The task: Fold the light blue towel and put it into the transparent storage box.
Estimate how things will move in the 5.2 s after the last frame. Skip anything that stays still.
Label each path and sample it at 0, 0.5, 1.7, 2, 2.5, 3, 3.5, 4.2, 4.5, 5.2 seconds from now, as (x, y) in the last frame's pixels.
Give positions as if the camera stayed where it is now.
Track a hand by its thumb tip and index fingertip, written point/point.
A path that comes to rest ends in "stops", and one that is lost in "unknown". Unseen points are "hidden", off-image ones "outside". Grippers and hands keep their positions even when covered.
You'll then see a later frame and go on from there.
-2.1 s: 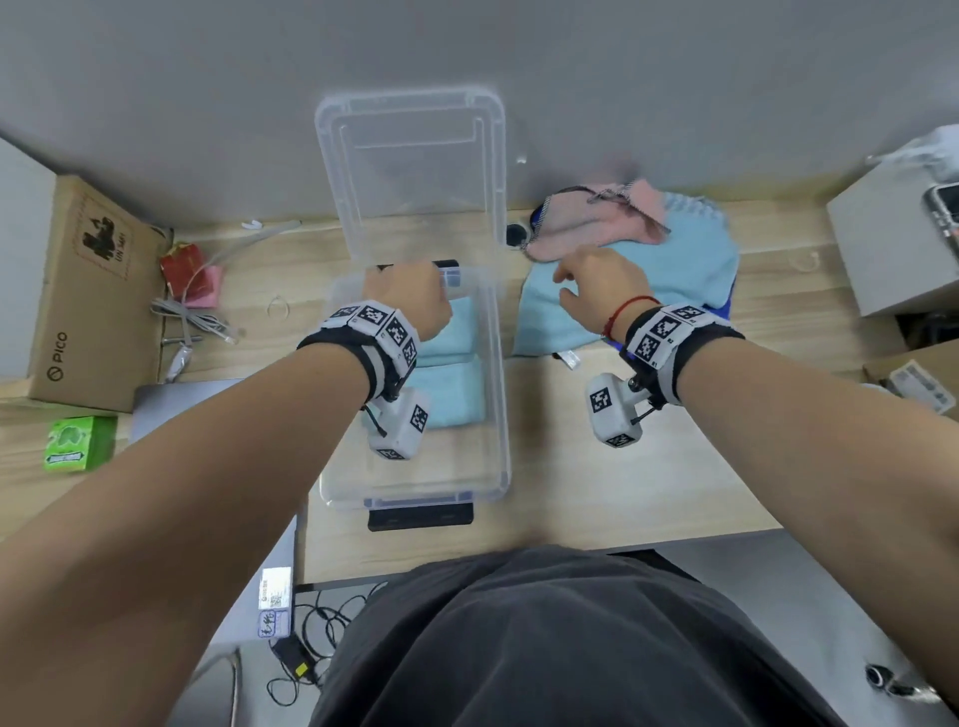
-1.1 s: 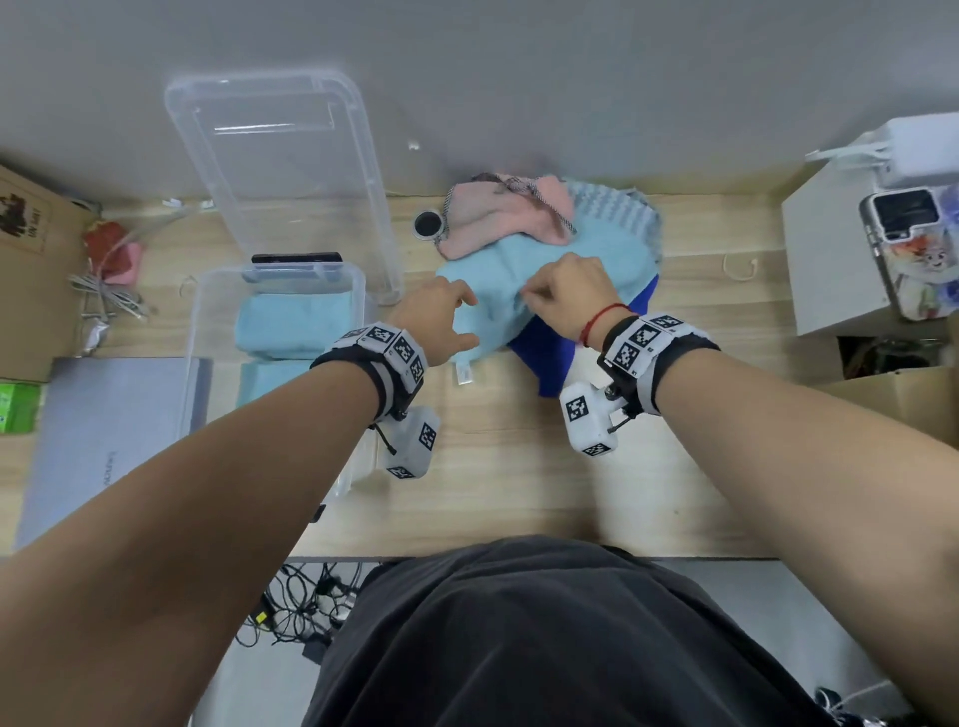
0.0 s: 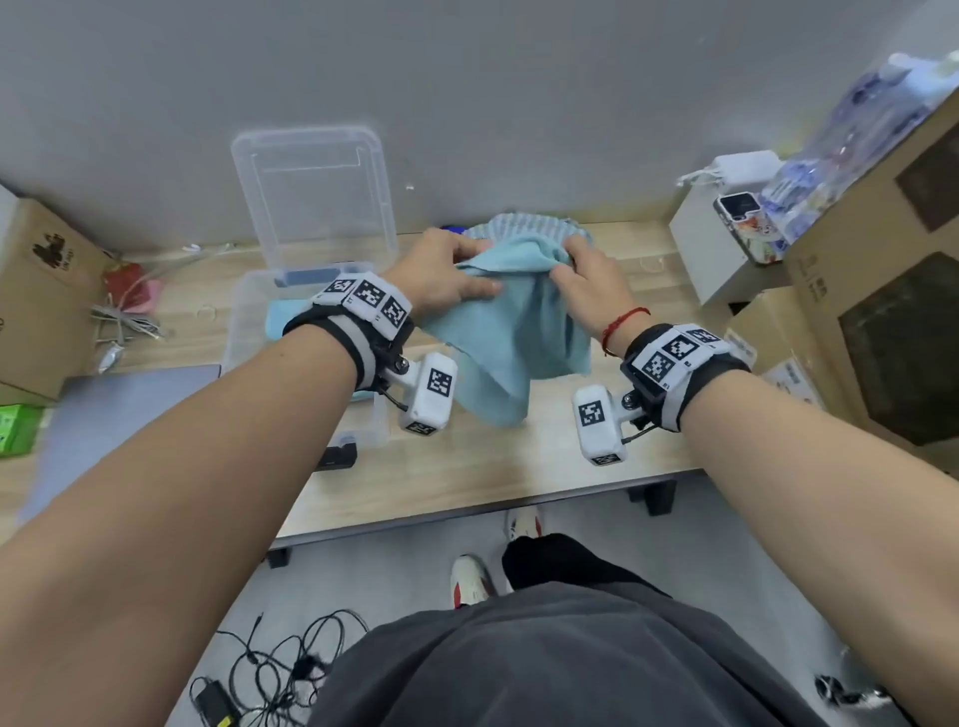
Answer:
plain light blue towel: (509, 327) (493, 369) (591, 316) (583, 261) (578, 344) (557, 425) (553, 419) (550, 413) (544, 413) (539, 411)
left hand: (501, 289)/(502, 268) (508, 284)/(504, 221) (486, 248)/(480, 274) (491, 165)/(465, 215) (495, 335)/(487, 358) (490, 433)/(477, 449) (462, 400)/(462, 406) (499, 422)/(487, 402) (462, 396)/(455, 393) (431, 391)/(431, 387)
right hand: (557, 271)/(559, 275) (547, 297)/(524, 282) (667, 226)/(700, 260) (692, 158)/(714, 196) (662, 314)/(671, 348) (636, 410)/(653, 435) (632, 370)/(630, 377) (614, 376)/(626, 383) (613, 377)/(618, 382) (619, 363)/(627, 382)

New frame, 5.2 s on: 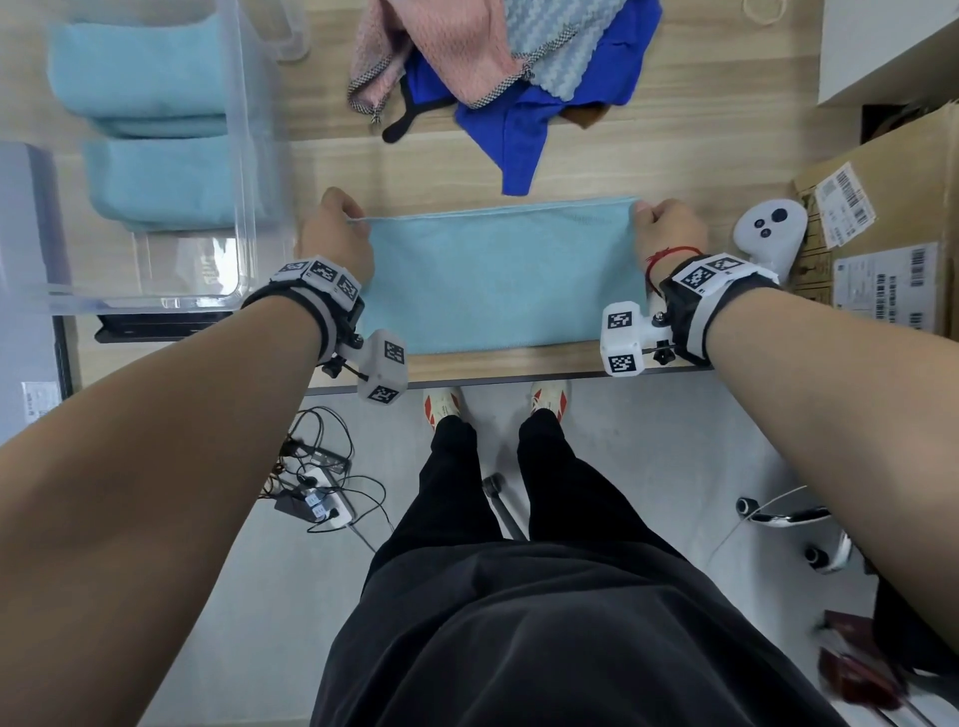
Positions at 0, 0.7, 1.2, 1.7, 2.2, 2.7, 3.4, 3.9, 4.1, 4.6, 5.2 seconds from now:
plain light blue towel: (502, 277) (516, 267) (544, 270) (544, 285) (465, 291) (469, 279) (466, 294) (515, 296) (505, 295) (511, 302) (506, 284)
left hand: (352, 222)/(353, 215) (480, 325)/(476, 230) (522, 353)/(502, 235) (485, 312)/(451, 237) (422, 313)/(394, 242) (409, 247)/(416, 265) (409, 312)/(411, 256) (465, 313)/(479, 294) (437, 342)/(471, 316) (478, 363)/(487, 313) (471, 331)/(457, 329)
right hand: (645, 201)/(648, 233) (587, 284)/(620, 216) (633, 281)/(648, 273) (615, 274)/(623, 259) (473, 280)/(488, 290) (418, 303)/(429, 310) (504, 381)/(498, 318) (533, 338)/(531, 340) (538, 372)/(531, 316) (555, 367)/(538, 340) (550, 313)/(548, 307)

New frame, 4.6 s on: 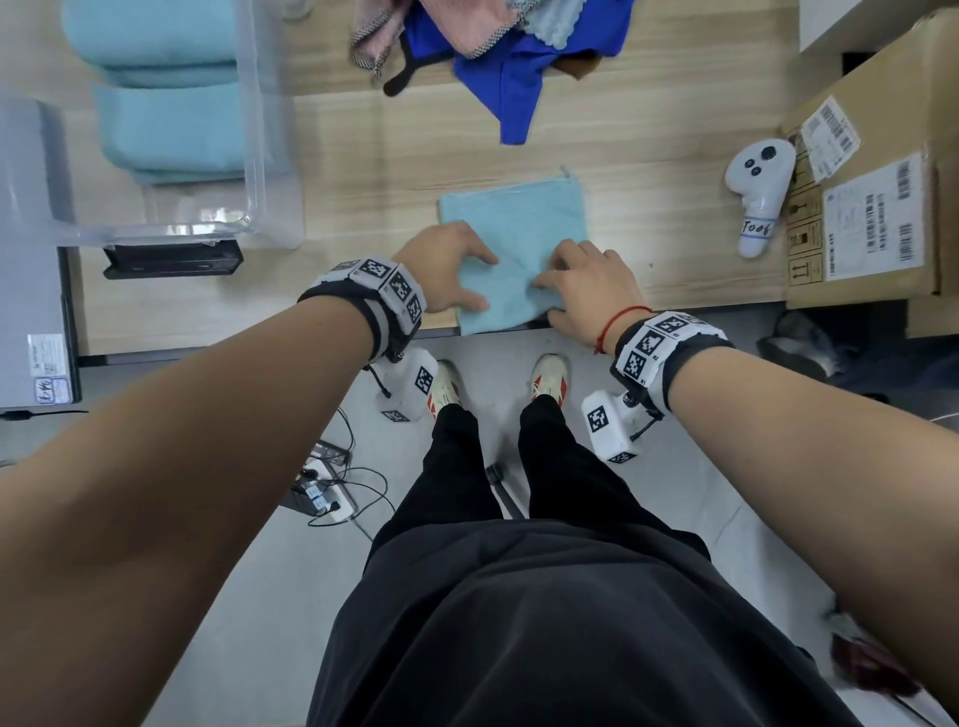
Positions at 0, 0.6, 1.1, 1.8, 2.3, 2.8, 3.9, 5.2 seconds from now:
plain light blue towel: (512, 244) (507, 222) (516, 221) (503, 217) (483, 217) (498, 221) (543, 176) (88, 87)
left hand: (482, 303)/(489, 257) (474, 272)/(460, 273) (464, 226)/(439, 265) (449, 221)/(431, 247) (451, 230)/(434, 236) (464, 227)/(446, 218) (503, 122)/(524, 115) (16, 49)/(60, 49)
right hand: (557, 308)/(540, 284) (551, 246)/(549, 245) (563, 213)/(563, 215) (553, 187)/(582, 206) (490, 224)/(483, 175) (511, 247)/(520, 186) (569, 180)/(569, 177) (197, 62)/(226, 60)

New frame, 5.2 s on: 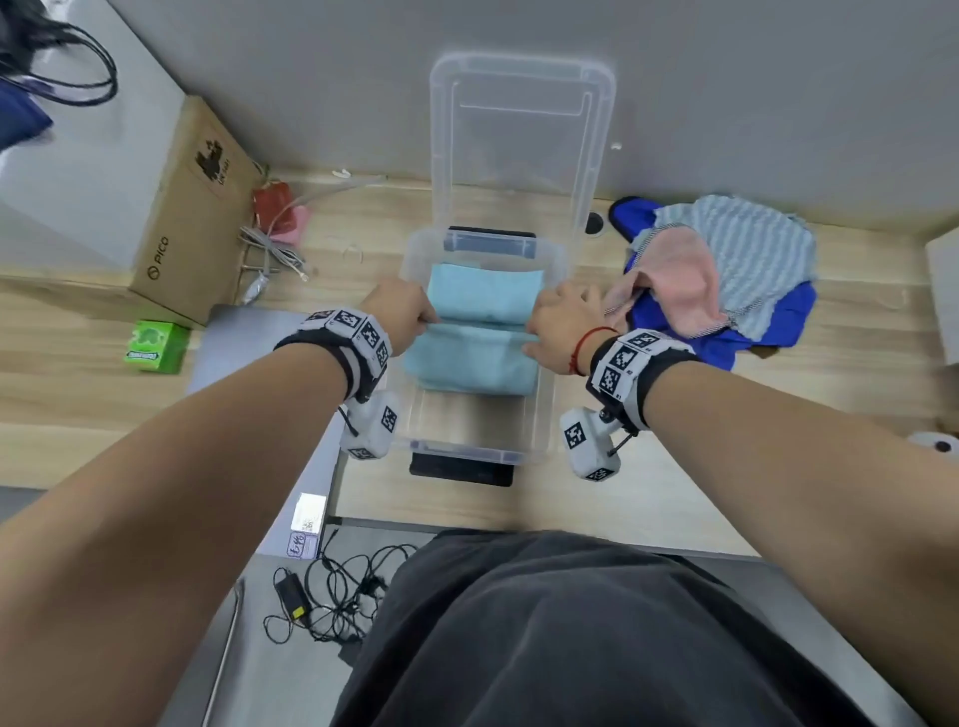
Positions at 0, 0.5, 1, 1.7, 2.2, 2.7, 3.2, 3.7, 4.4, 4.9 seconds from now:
blue and white zigzag towel: (749, 252) (749, 252) (749, 252) (749, 252) (749, 252) (748, 254) (732, 255) (746, 229) (761, 347) (762, 384)
pink cloth: (677, 279) (677, 279) (677, 279) (677, 279) (623, 292) (669, 284) (652, 292) hidden hidden hidden
left hand: (416, 321)/(433, 318) (429, 319)/(439, 319) (449, 342)/(440, 331) (457, 349)/(437, 336) (575, 257)/(570, 258) (688, 314)/(699, 287) (680, 292)/(666, 290) (763, 298)/(732, 258) (900, 257)/(868, 276) (862, 360)/(795, 375)
right hand: (524, 339)/(533, 333) (532, 336)/(543, 333) (494, 369)/(504, 332) (511, 353)/(538, 344) (665, 258)/(665, 245) (780, 321)/(776, 293) (780, 306)/(767, 292) (789, 246)/(794, 249) (827, 323)/(837, 280) (780, 458)/(807, 406)

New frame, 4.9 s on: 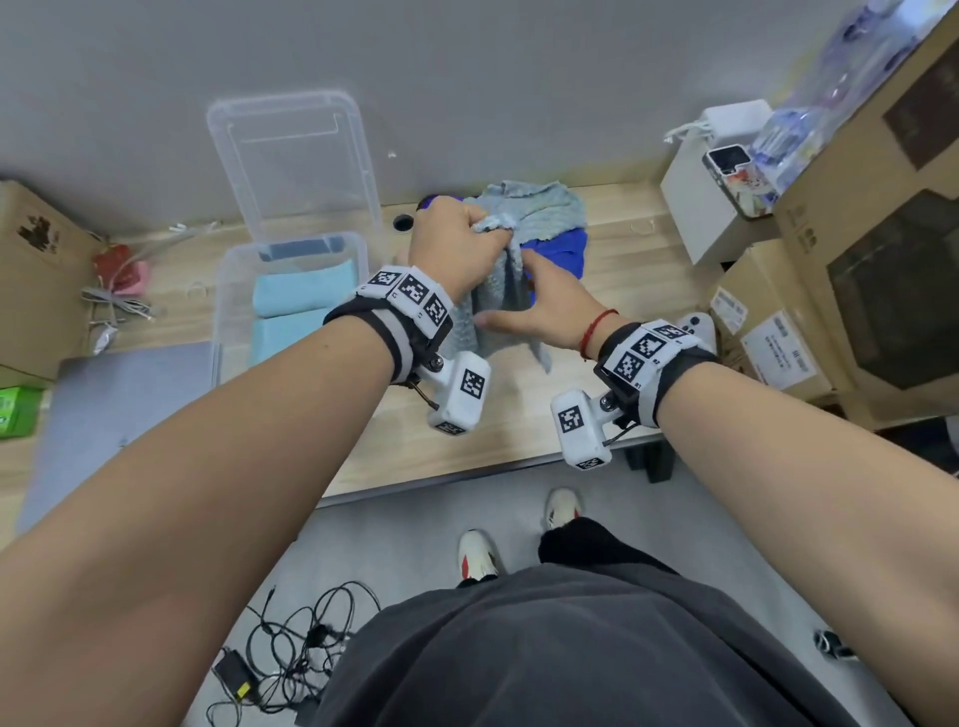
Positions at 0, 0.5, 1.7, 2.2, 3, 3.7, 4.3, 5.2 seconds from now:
blue and white zigzag towel: (498, 285) (516, 298) (529, 291) (545, 397) (540, 396) (547, 395) (553, 397) (499, 400)
left hand: (502, 229)/(475, 256) (460, 208)/(460, 248) (435, 272)/(445, 298) (468, 408)/(462, 431) (464, 361)/(459, 381) (483, 363)/(471, 364) (553, 432)/(549, 384) (471, 416)/(473, 404)
right hand: (480, 315)/(501, 280) (595, 272)/(601, 283) (623, 254)/(635, 296) (618, 392)/(644, 412) (607, 353)/(613, 366) (600, 364)/(631, 362) (592, 385)/(615, 388) (499, 390)/(505, 387)

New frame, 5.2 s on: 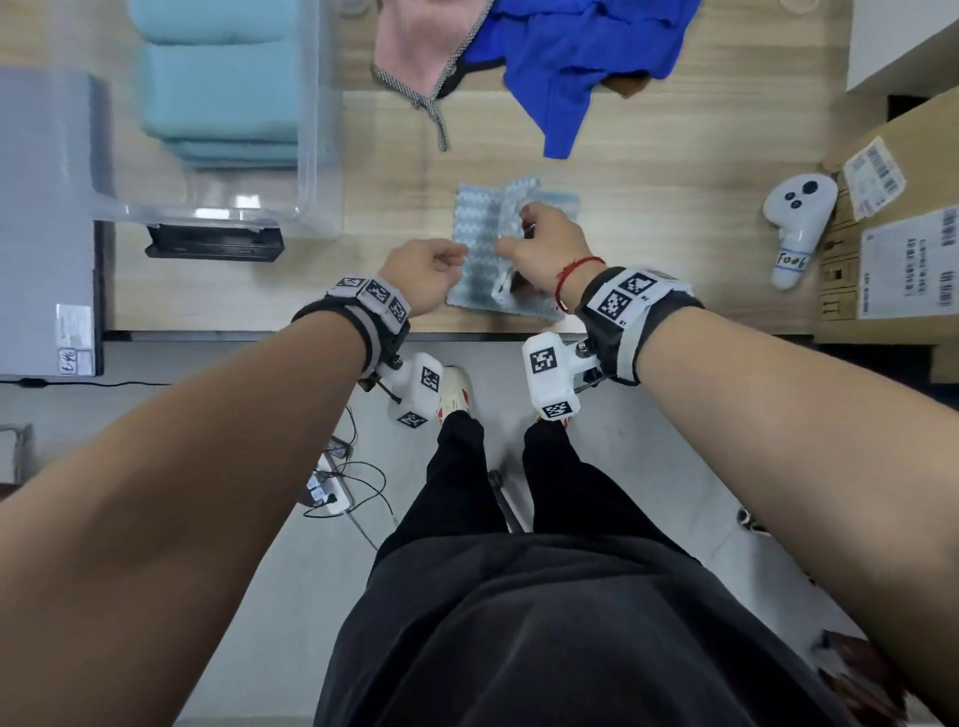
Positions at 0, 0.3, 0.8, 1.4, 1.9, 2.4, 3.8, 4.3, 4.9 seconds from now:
blue and white zigzag towel: (499, 250) (509, 237) (510, 251) (530, 273) (535, 275) (544, 269) (454, 183) (182, 111) (217, 181)
left hand: (456, 267)/(463, 249) (445, 259)/(460, 250) (467, 293)/(446, 254) (503, 360)/(512, 283) (509, 314)/(504, 266) (505, 243)/(474, 269) (388, 159)/(387, 145) (101, 79)/(100, 67) (131, 144)/(138, 160)
right hand: (500, 240)/(509, 236) (469, 234)/(482, 233) (527, 256)/(527, 245) (577, 339)/(551, 317) (582, 283)/(574, 269) (574, 255)/(588, 261) (505, 166)/(508, 152) (213, 67)/(224, 66) (277, 146)/(265, 144)

